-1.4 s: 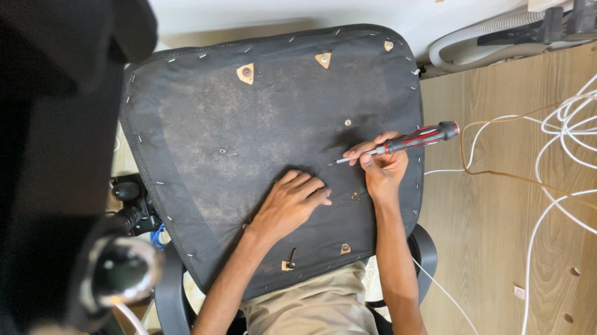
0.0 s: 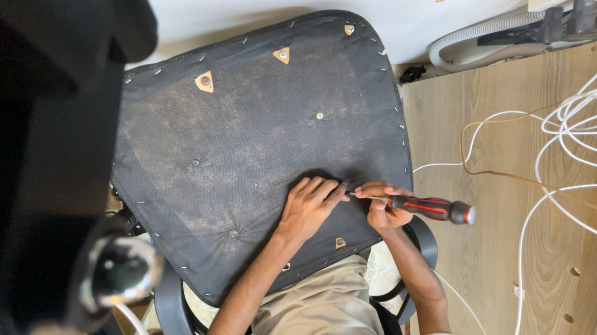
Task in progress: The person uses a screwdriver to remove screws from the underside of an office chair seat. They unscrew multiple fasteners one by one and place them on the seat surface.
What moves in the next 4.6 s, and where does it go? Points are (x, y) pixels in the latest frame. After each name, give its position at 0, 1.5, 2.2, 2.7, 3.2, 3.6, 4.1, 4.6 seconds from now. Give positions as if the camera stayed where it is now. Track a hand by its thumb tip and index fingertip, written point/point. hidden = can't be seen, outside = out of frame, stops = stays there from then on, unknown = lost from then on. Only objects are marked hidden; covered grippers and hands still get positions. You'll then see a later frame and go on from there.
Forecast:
red and black screwdriver: (422, 207) (410, 218) (392, 237) (392, 225) (392, 236) (390, 235) (392, 237) (386, 231)
left hand: (340, 201)/(342, 188) (337, 199)/(345, 190) (342, 203)/(347, 192) (344, 200)/(350, 192) (342, 202)/(349, 193) (344, 200)/(352, 190) (346, 204)/(352, 196) (355, 203)/(358, 195)
right hand: (377, 201)/(390, 186) (364, 204)/(362, 197) (346, 210)/(360, 204) (357, 208)/(357, 200) (353, 212)/(360, 206) (350, 208)/(360, 202) (351, 210)/(366, 205) (357, 208)/(360, 201)

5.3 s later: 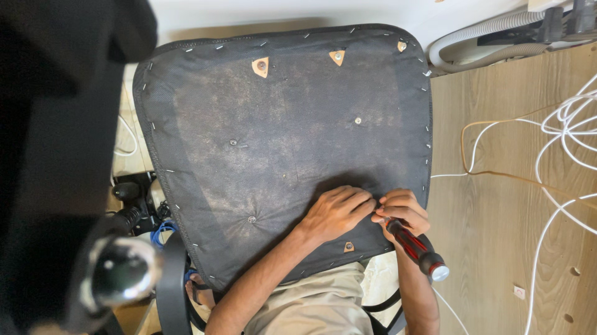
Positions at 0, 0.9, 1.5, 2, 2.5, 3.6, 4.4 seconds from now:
red and black screwdriver: (410, 245) (424, 232) (418, 230) (407, 243) (411, 242) (402, 233) (415, 242)

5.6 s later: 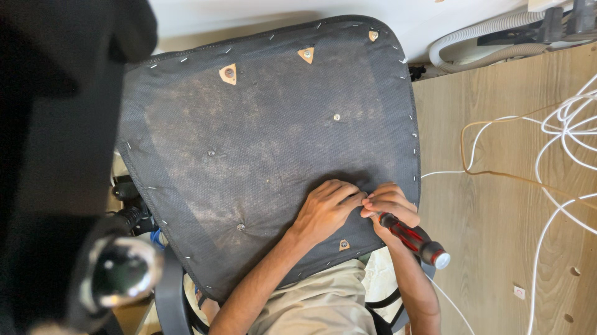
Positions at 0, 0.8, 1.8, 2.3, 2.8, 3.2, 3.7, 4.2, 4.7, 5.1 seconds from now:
red and black screwdriver: (409, 237) (408, 233) (405, 233) (412, 236) (393, 245) (400, 243) (405, 237) (408, 241) (407, 236) (400, 238)

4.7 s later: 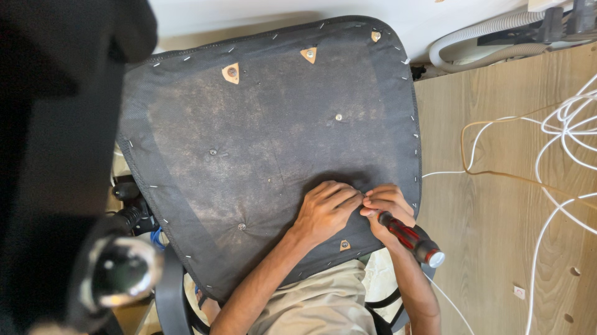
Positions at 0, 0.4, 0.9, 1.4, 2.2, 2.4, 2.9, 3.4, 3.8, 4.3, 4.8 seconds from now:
red and black screwdriver: (407, 236) (400, 238) (398, 241) (410, 233) (401, 237) (399, 242) (388, 240) (395, 235) (401, 239) (402, 234) (403, 234)

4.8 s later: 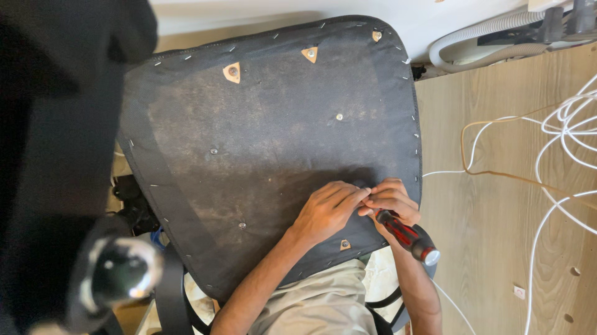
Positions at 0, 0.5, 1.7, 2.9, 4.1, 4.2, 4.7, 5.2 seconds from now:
red and black screwdriver: (404, 234) (404, 232) (399, 238) (395, 216) stops
left hand: (356, 205)/(365, 191) (351, 202)/(364, 190) (349, 204)/(361, 190) (378, 220)/(378, 196) (373, 217)/(380, 200) (377, 216)/(380, 198) (377, 219)/(378, 202) (372, 210)/(379, 197)
right hand: (354, 208)/(369, 202) (364, 204)/(365, 203) (359, 212)/(366, 204) (359, 197)/(365, 189) (353, 217)/(361, 196) (359, 207)/(364, 191) (354, 211)/(365, 195) (362, 201)/(363, 191)

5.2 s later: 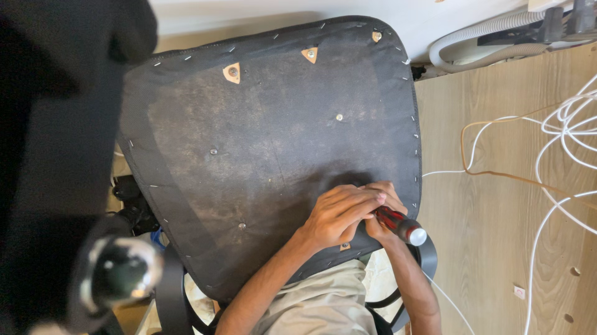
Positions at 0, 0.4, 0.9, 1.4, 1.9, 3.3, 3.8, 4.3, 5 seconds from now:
red and black screwdriver: (395, 221) (391, 228) (397, 225) (398, 221) (388, 231) (395, 228) (395, 232) (390, 234) (392, 237)
left hand: (371, 211)/(378, 198) (377, 222)/(375, 206) (371, 222)/(379, 205) (376, 217)/(380, 199) (373, 221)/(384, 203) (380, 231)/(380, 212) (369, 221)/(386, 211) (373, 224)/(380, 210) (369, 220)/(388, 212)
right hand: (361, 202)/(362, 192) (356, 207)/(365, 196) (356, 200)/(366, 195) (358, 194)/(363, 192) (355, 208)/(365, 195) (354, 206)/(360, 196) (350, 208)/(360, 197) (353, 222)/(361, 196) (353, 212)/(364, 197)

